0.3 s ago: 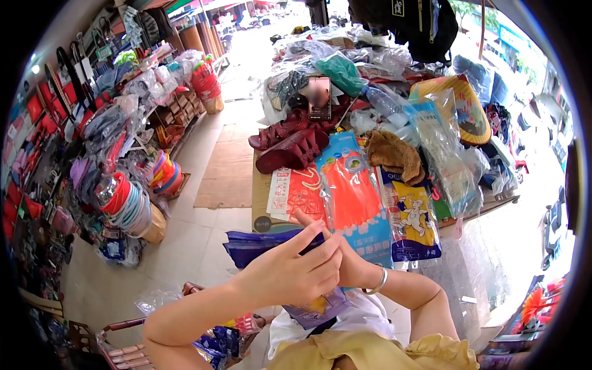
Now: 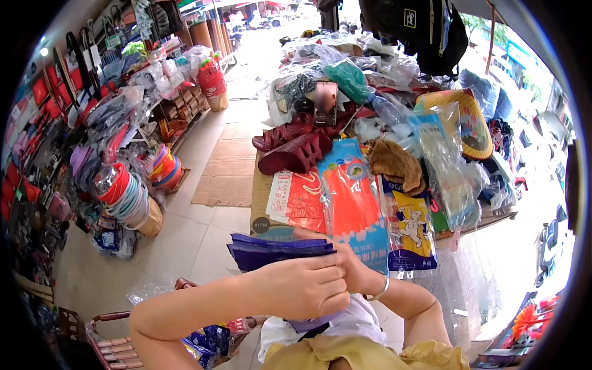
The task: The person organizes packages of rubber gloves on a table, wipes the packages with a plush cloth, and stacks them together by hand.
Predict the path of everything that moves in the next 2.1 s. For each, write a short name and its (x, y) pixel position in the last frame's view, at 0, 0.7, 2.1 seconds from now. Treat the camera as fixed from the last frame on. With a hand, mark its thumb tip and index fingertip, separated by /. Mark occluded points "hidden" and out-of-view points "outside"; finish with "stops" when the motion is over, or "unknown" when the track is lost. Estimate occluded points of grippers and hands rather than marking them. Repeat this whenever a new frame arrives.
stack of blue and yellow glove packages: (291, 268) (309, 273) (290, 271)
left hand: (330, 299)/(334, 294) (248, 297)/(247, 290) (278, 289)/(275, 273)
right hand: (309, 275)/(301, 227) (327, 272)/(322, 253) (314, 279)/(313, 257)

